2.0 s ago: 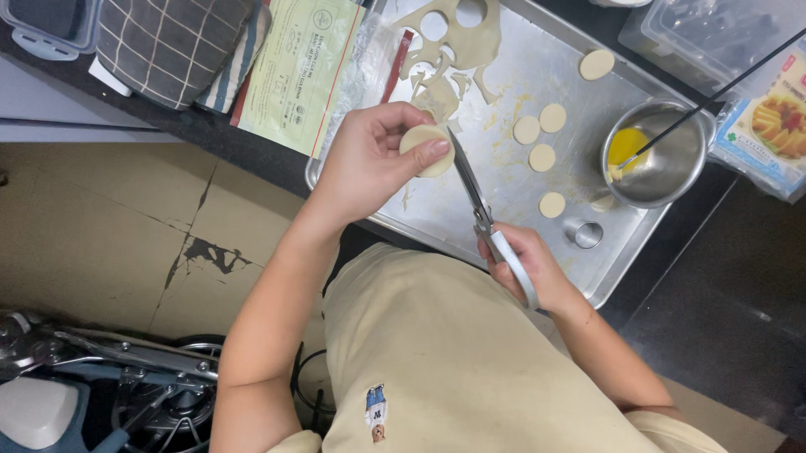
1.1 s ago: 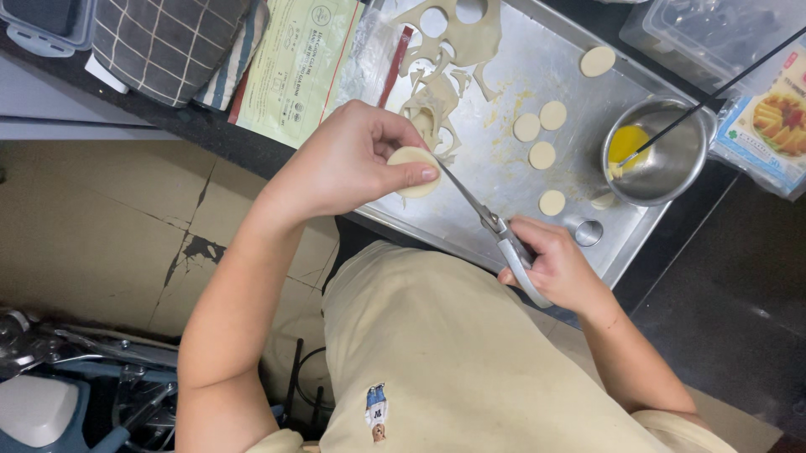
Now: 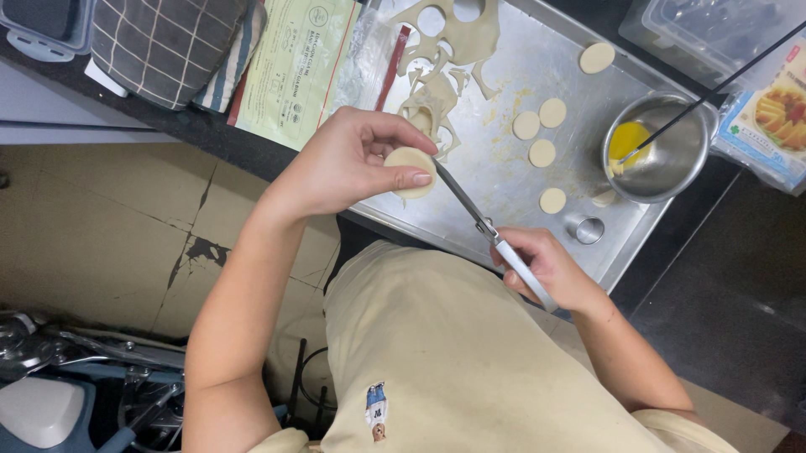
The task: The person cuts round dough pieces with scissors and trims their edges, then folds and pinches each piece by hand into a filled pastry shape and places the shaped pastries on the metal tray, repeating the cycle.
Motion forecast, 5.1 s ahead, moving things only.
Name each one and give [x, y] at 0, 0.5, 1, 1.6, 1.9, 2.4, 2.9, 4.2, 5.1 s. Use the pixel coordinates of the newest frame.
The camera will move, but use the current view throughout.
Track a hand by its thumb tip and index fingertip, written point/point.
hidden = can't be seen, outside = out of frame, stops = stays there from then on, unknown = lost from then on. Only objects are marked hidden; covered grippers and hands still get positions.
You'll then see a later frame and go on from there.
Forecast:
grey-handled kitchen scissors: [486, 226] [479, 225] [483, 222] [493, 236] [495, 222] [644, 214] [531, 235] [549, 137] [485, 204]
round dough piece: [409, 172] [398, 164] [398, 166] [433, 187] [415, 170] [455, 205] [519, 184] stops
round dough piece: hidden hidden hidden hidden hidden hidden hidden [463, 150] [431, 110]
crumpled perforated dough sheet: [429, 106] [429, 106] [429, 106] [429, 106] [429, 106] [429, 106] [449, 126] [493, 113] [455, 115]
left hand: [426, 182]/[431, 156] [416, 176]/[421, 154] [412, 178]/[422, 153] [446, 200]/[455, 170] [430, 177]/[436, 156] [467, 202]/[466, 196] [418, 168]/[417, 140] [466, 150]/[466, 141] [433, 93]/[442, 87]
right hand: [499, 280]/[509, 267] [492, 276]/[503, 268] [507, 269]/[507, 271] [509, 272]/[511, 271] [516, 262]/[507, 263] [643, 265]/[594, 249] [515, 260]/[531, 269] [484, 174]/[514, 165] [488, 246]/[477, 237]

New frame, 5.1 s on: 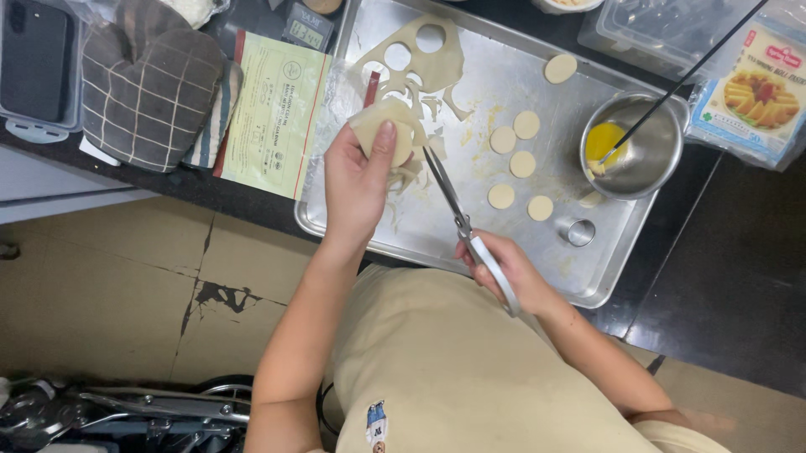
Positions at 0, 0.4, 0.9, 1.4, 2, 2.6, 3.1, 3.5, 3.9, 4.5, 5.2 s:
grey-handled kitchen scissors: [463, 225] [458, 223] [458, 211] [460, 207] [466, 211] [470, 223] [474, 228] [469, 228] [467, 214] [455, 216] [454, 212]
round dough piece: [392, 142] [393, 137] [412, 152] [422, 159] [424, 164] [410, 176] [406, 176] [416, 161] [410, 157] [422, 163] [415, 168]
crumpled perforated dough sheet: [393, 157] [401, 159] [398, 140] [407, 146] [398, 155] [389, 201] [385, 206] [356, 162] stops
left hand: [389, 127]/[399, 118] [399, 126]/[401, 116] [420, 142]/[426, 131] [434, 153]/[434, 150] [441, 159]/[440, 155] [427, 178]/[420, 176] [417, 185]/[408, 171] [408, 165]/[425, 157] [417, 164]/[400, 142] [427, 161]/[425, 155] [425, 168]/[422, 162]
right hand: [471, 268]/[462, 258] [468, 267]/[456, 258] [473, 253]/[453, 246] [468, 249]/[457, 244] [473, 254]/[467, 248] [478, 264]/[486, 261] [486, 266]/[494, 268] [498, 254]/[475, 269] [474, 252]/[477, 258] [460, 242]/[447, 244] [460, 242]/[455, 247]

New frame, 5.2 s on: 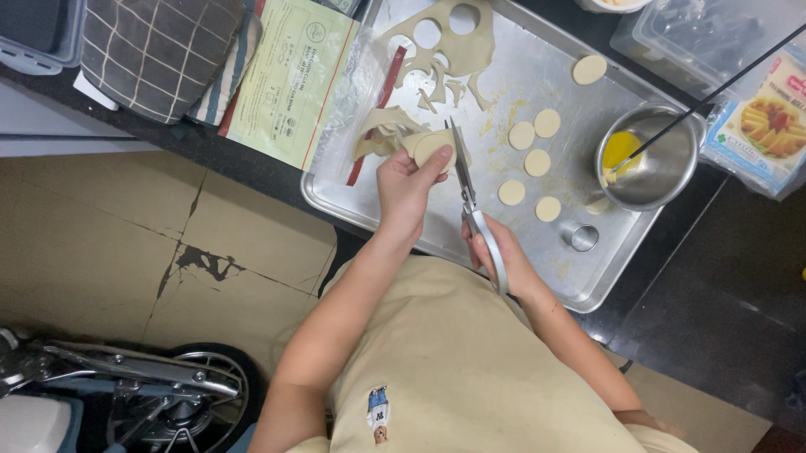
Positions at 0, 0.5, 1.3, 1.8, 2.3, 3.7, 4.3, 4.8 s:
grey-handled kitchen scissors: [469, 201] [469, 205] [476, 215] [472, 215] [468, 220] [476, 229] [477, 232] [479, 241]
round dough piece: [435, 151] [431, 157] [425, 160] [417, 155] [415, 157] [419, 176] [421, 185] [412, 199]
left hand: [445, 152]/[442, 145] [440, 151]/[442, 146] [434, 157]/[436, 153] [426, 153]/[428, 149] [423, 156]/[423, 143] [429, 182]/[421, 153] [427, 191]/[438, 167] [414, 208]/[435, 186]
right hand: [472, 232]/[463, 238] [476, 241]/[471, 248] [483, 250]/[486, 260] [483, 249]/[476, 258] [487, 251]/[473, 264] [495, 264]/[488, 272] [493, 267]/[493, 277] [497, 275]/[504, 280]

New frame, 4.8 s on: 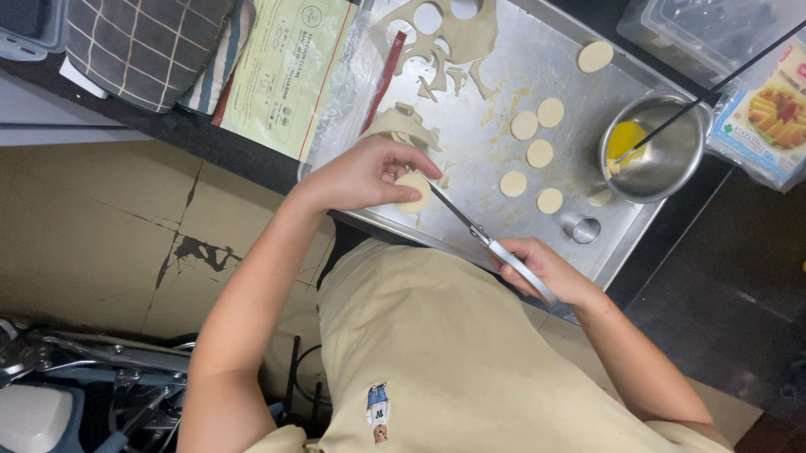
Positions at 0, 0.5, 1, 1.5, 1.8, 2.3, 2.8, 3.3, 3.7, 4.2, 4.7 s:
grey-handled kitchen scissors: [480, 234] [479, 236] [480, 238] [476, 238] [477, 240] [492, 225] [485, 199] [510, 227] [512, 228] [516, 231] [511, 247]
round dough piece: [412, 191] [409, 201] [405, 205] [404, 211] [401, 213] [408, 174] [440, 147] [457, 179] [457, 179] [462, 180] [468, 166]
crumpled perforated dough sheet: [403, 128] [410, 138] [410, 141] [415, 149] [416, 149] [449, 159] stops
left hand: [415, 201]/[436, 178] [415, 213]/[439, 193] [411, 217]/[439, 197] [409, 223]/[440, 204] [407, 226]/[440, 206] [415, 179]/[439, 141] [452, 145]/[436, 118] [464, 184]/[454, 157] [465, 182]/[455, 157] [473, 180]/[463, 157] [482, 168]/[485, 137]
right hand: [498, 269]/[505, 274] [498, 275]/[504, 274] [497, 277]/[503, 273] [494, 274]/[499, 270] [495, 276]/[503, 271] [512, 262]/[509, 259] [472, 244]/[486, 223] [482, 278]/[520, 236] [480, 281]/[522, 235] [485, 282]/[526, 246] [487, 304]/[518, 278]

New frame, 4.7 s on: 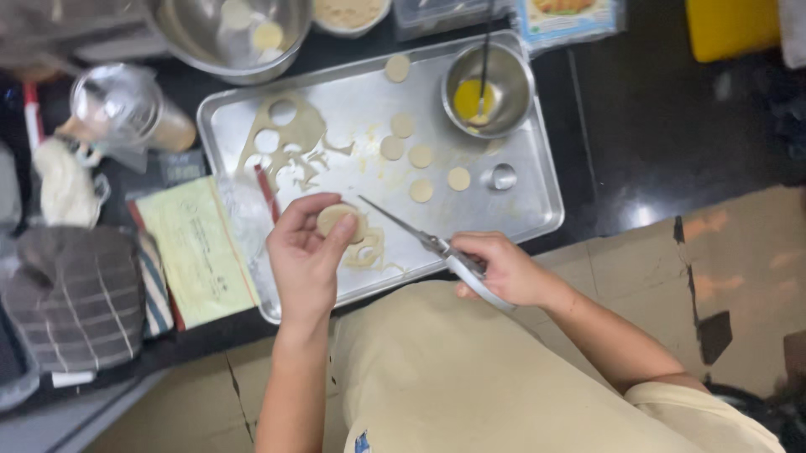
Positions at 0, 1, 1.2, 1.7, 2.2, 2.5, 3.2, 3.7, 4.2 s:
grey-handled kitchen scissors: [435, 244] [476, 265] [478, 254] [476, 243] [478, 248] [483, 248] [483, 232] [461, 243] [468, 247]
round dough piece: [341, 224] [395, 259] [400, 264] [387, 269] [398, 275] [395, 281] [378, 262] [372, 250] [380, 262]
left hand: [350, 218]/[337, 197] [415, 274]/[404, 249] [412, 279]/[399, 252] [404, 272]/[391, 254] [395, 282]/[383, 268] [393, 292]/[378, 275] [378, 272]/[369, 254] [368, 255]/[362, 238] [381, 268]/[371, 249]
right hand: [450, 299]/[462, 261] [483, 317]/[508, 239] [480, 301]/[507, 226] [477, 282]/[504, 222] [497, 300]/[484, 232] [501, 292]/[499, 228] [499, 287]/[491, 233] [459, 296]/[470, 238] [470, 294]/[482, 235]

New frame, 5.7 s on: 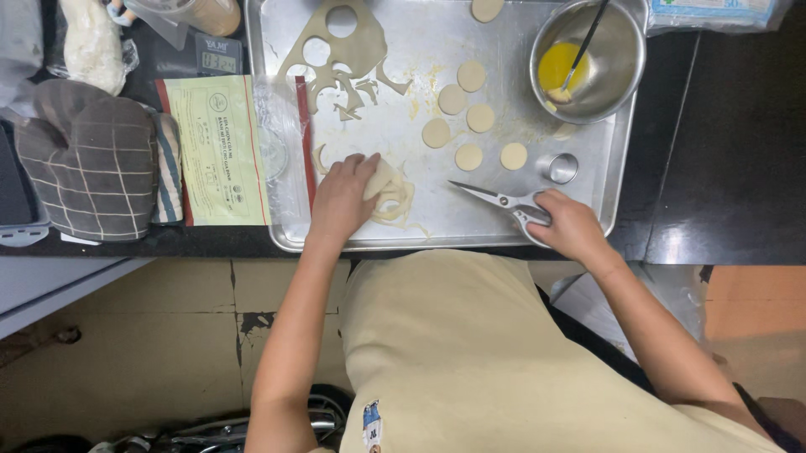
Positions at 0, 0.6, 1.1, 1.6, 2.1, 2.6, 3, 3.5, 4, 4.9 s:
grey-handled kitchen scissors: [506, 201] [465, 206] [435, 182] stops
crumpled perforated dough sheet: [385, 191] [339, 183] [340, 182] [375, 177] [356, 146] [333, 149] [311, 150] [334, 142] stops
flat perforated dough sheet: [340, 49] [340, 49] [340, 49] [321, 48] [355, 101] [341, 108] [311, 111] [321, 97] [336, 97] [331, 97]
green zip bag with red seal: [237, 150] [237, 150] [237, 150] [237, 150] [237, 150] [231, 142] [197, 131] [223, 151] stops
left hand: [378, 201]/[374, 155] [294, 164]/[322, 134] [304, 177]/[304, 157] [363, 203]/[345, 168] [357, 165]/[313, 117] [291, 158]/[278, 143] [216, 164]/[202, 151] [349, 180]/[326, 156] [377, 191]/[365, 178] [349, 136]/[340, 120]
right hand: [527, 224]/[535, 203] [491, 226]/[500, 204] [393, 227]/[398, 220] [338, 111]/[327, 48] [413, 92]/[413, 63] [357, 168]/[351, 76] [326, 149]/[330, 124] [363, 129]/[344, 77] [427, 210]/[424, 194] [341, 137]/[334, 111]

